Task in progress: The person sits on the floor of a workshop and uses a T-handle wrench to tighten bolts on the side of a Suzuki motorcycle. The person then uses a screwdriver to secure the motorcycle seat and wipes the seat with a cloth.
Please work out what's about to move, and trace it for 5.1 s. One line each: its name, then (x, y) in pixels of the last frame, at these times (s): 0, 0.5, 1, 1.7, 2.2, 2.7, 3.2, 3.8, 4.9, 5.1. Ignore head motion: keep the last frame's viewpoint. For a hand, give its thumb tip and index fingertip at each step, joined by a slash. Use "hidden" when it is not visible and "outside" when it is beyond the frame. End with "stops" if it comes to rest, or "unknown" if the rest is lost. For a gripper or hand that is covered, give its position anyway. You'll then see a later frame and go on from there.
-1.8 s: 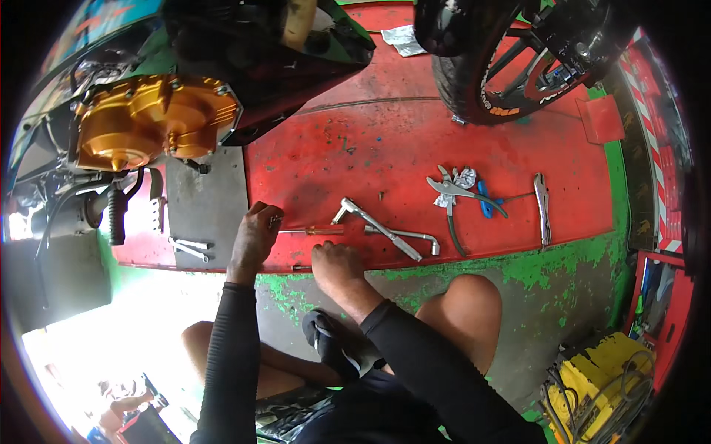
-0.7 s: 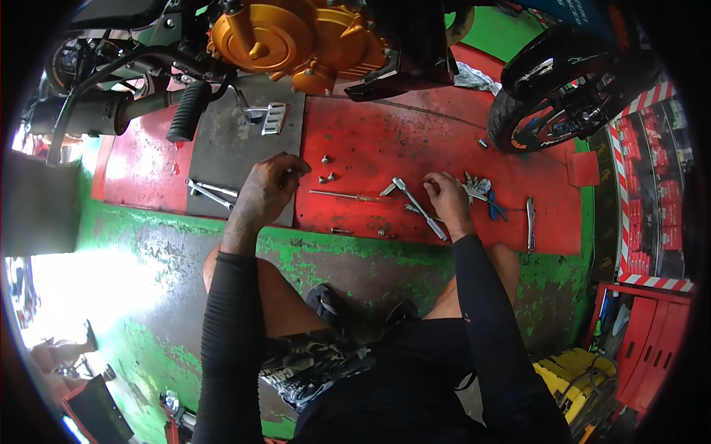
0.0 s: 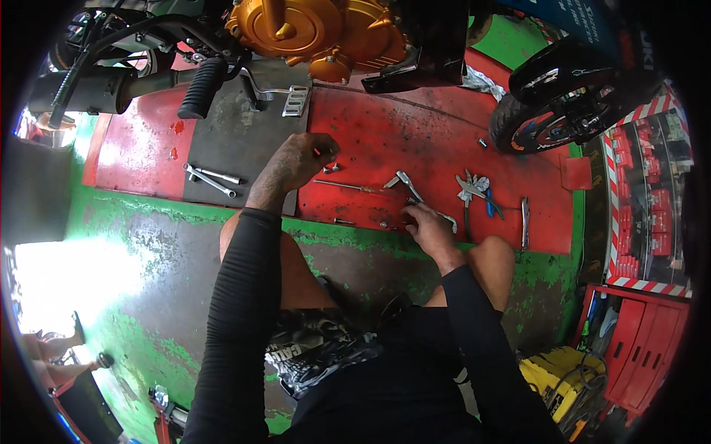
red-handled screwdriver: (349, 185) (349, 185) (349, 185) (349, 185) (349, 185) (349, 185) (362, 193) (399, 181) (151, 254) (138, 236)
short screw: (394, 228) (398, 216) hidden hidden (410, 198) (474, 195) (456, 182) (428, 164) hidden hidden
left hand: (330, 158)/(335, 148) (320, 158)/(324, 148) (336, 166)/(340, 162) (320, 168)/(316, 150) (328, 165)/(328, 151) (344, 197)/(343, 187) (358, 213)/(366, 202) (396, 191)/(386, 193) (155, 208)/(167, 189) (138, 220)/(135, 195)
right hand: (408, 226)/(406, 218) (399, 220)/(402, 220) (402, 208)/(404, 194) (404, 201)/(408, 196) (414, 206)/(418, 197) (477, 197)/(479, 194) (454, 200)/(447, 195) (437, 173)/(426, 167) (499, 176)/(494, 176) (486, 178)/(489, 184)

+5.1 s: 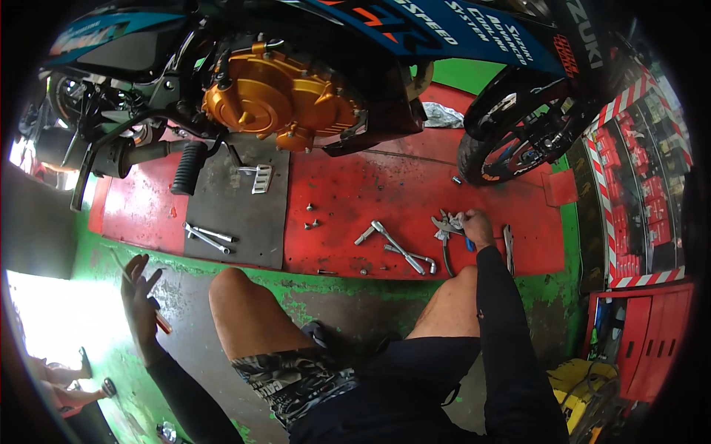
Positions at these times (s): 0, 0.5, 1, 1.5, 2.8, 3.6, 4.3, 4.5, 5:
red-handled screwdriver: (142, 293) (305, 256) (336, 244) (341, 247) (190, 306) (324, 254) (328, 251) (330, 231) (346, 198)
small crumpled dirty rag: (451, 224) (378, 222) (370, 250) (367, 234) (142, 215) stops
short screw: hidden hidden hidden hidden hidden (357, 191) (354, 193) (347, 175) (346, 147)
left hand: (141, 279)/(136, 257) (332, 252)/(326, 202) (370, 254)/(353, 206) (370, 253)/(350, 216) (175, 287)/(187, 287) (319, 279)/(316, 260) (310, 263)/(326, 260) (321, 247)/(333, 243) (333, 207)/(344, 204)
right hand: (460, 212)/(464, 216) (410, 212)/(398, 219) (379, 225)/(362, 238) (392, 235)/(370, 239) (374, 288)/(371, 290) (377, 189)/(363, 190) (372, 188)/(358, 189) (362, 172)/(349, 176) (357, 146)/(349, 152)

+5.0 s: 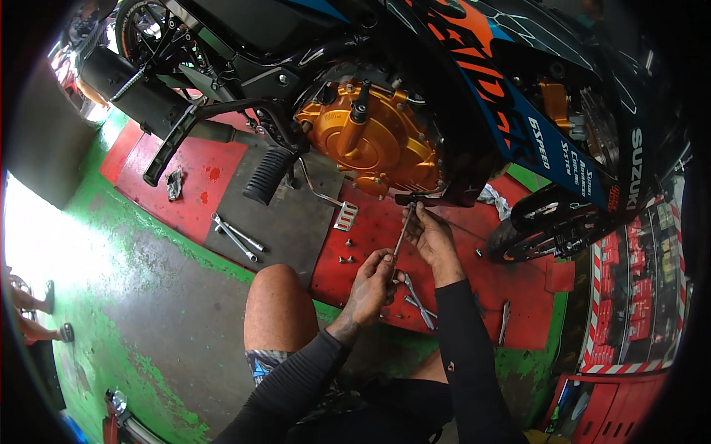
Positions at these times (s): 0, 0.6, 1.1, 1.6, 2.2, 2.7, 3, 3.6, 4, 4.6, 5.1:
red-handled screwdriver: (398, 249) (395, 249) (394, 248) (386, 245) (390, 243) (386, 242) (386, 239) (383, 237) (378, 235) (394, 236) (387, 237)
left hand: (390, 256)/(397, 254) (397, 257)/(394, 247) (392, 266)/(389, 260) (386, 262)/(379, 254) (383, 262)/(384, 256) (365, 258)/(380, 258) (374, 262)/(377, 255) (379, 260)/(373, 242) (363, 258)/(365, 249) (393, 248)/(392, 236) (384, 245)/(389, 233)
right hand: (420, 204)/(409, 206) (409, 215)/(403, 220) (401, 220)/(390, 227) (392, 226)/(381, 229) (392, 225)/(379, 226) (392, 226)/(378, 227) (387, 225)/(375, 233) (382, 229)/(374, 229) (382, 225)/(371, 228) (434, 260)/(426, 258) (401, 310)/(398, 303)

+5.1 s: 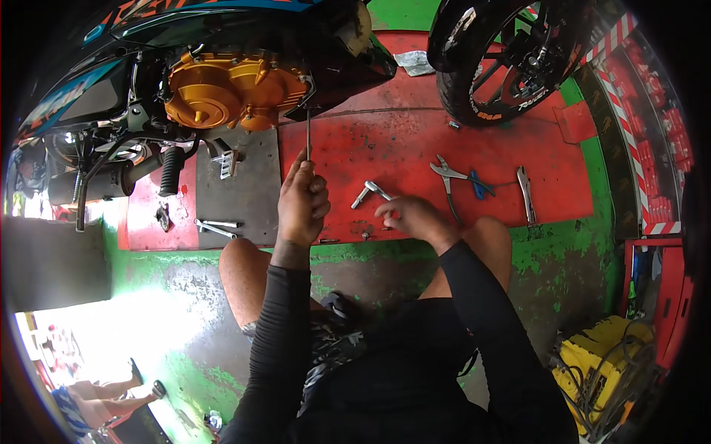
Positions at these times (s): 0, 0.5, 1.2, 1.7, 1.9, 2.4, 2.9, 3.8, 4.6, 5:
red-handled screwdriver: (308, 155) (299, 202) (328, 200) stops
white cloth: (413, 63) (413, 63) (413, 63) (413, 63) (413, 63) (413, 63) (413, 63) (331, 168) (262, 215) (244, 241)
round metal collar washer: (366, 234) (367, 233) (385, 199) (351, 211) stops
left hand: (306, 165)/(313, 152) (301, 209)/(300, 202) (367, 215)/(373, 192) (314, 194)/(312, 183) (299, 185)/(295, 182) (418, 223)/(415, 188) (305, 226)/(310, 201) (337, 174)/(342, 162) (252, 232)/(257, 218) (239, 239)/(235, 239)
right hand: (386, 221)/(381, 214) (375, 231)/(371, 228) (392, 196)/(387, 193) (393, 200)/(398, 196) (476, 177)/(470, 160) (446, 177)/(393, 171) (396, 101)/(404, 86) (355, 177)/(355, 167) (262, 211)/(248, 214) (354, 217)/(352, 204)

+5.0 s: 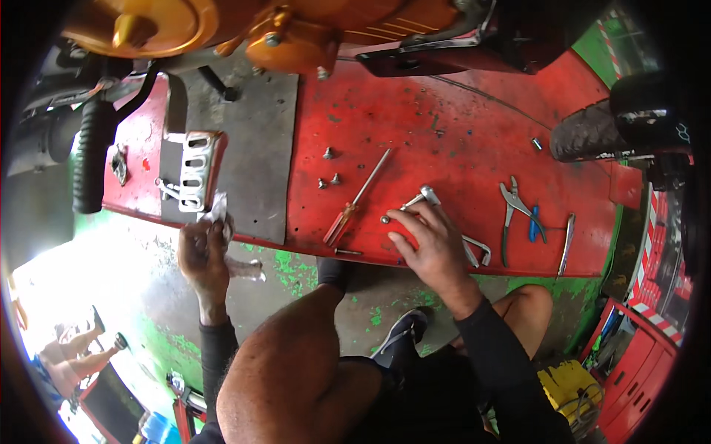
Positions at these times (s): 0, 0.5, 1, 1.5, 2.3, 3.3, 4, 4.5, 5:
white cloth: (222, 235) (235, 196) (235, 196) (235, 196) (235, 196) (235, 196) (235, 196) (235, 196) hidden
round metal collar washer: (384, 220) (380, 217) (381, 216) (377, 228) (386, 233) (505, 137) hidden hidden hidden
long thin bolt: (348, 251) (341, 241) (333, 230) (323, 215) (299, 167) hidden hidden hidden hidden
left hand: (215, 229)/(210, 229) (337, 254)/(348, 244) (332, 253)/(349, 249) (314, 240)/(309, 232) (281, 187)/(291, 171) (440, 215)/(451, 195) (475, 33)/(468, 59) (505, 150)/(511, 121) (507, 60)/(523, 25)
right hand: (394, 233)/(395, 214) (392, 223)/(392, 213) (391, 217)/(391, 209) (391, 226)/(379, 218) (399, 224)/(381, 221) (529, 151)/(519, 136) (508, 29)/(471, 27) (512, 35)/(477, 40) (505, 33)/(480, 40)

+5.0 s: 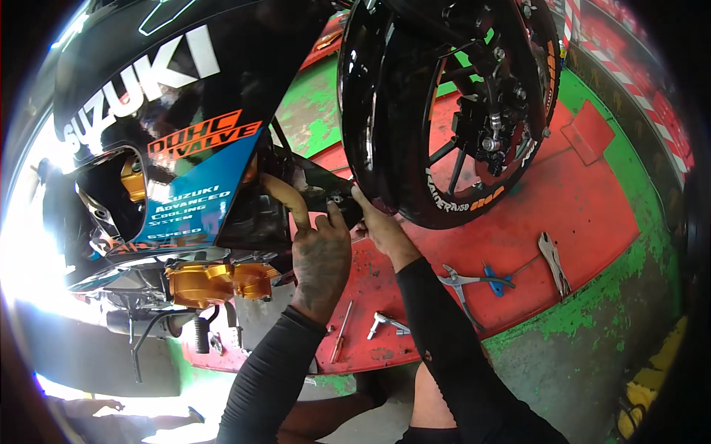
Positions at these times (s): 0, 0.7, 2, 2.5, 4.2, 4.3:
left hand: (332, 233)/(326, 205) (328, 236)/(326, 208) (331, 231)/(330, 222) (338, 230)/(336, 226) (340, 221)/(339, 221) (339, 222)/(339, 221)
right hand: (353, 190)/(351, 204) (348, 186)/(343, 185) (370, 195)/(369, 183) (345, 192)/(346, 184) (375, 347)/(376, 345) (377, 345)/(377, 342)

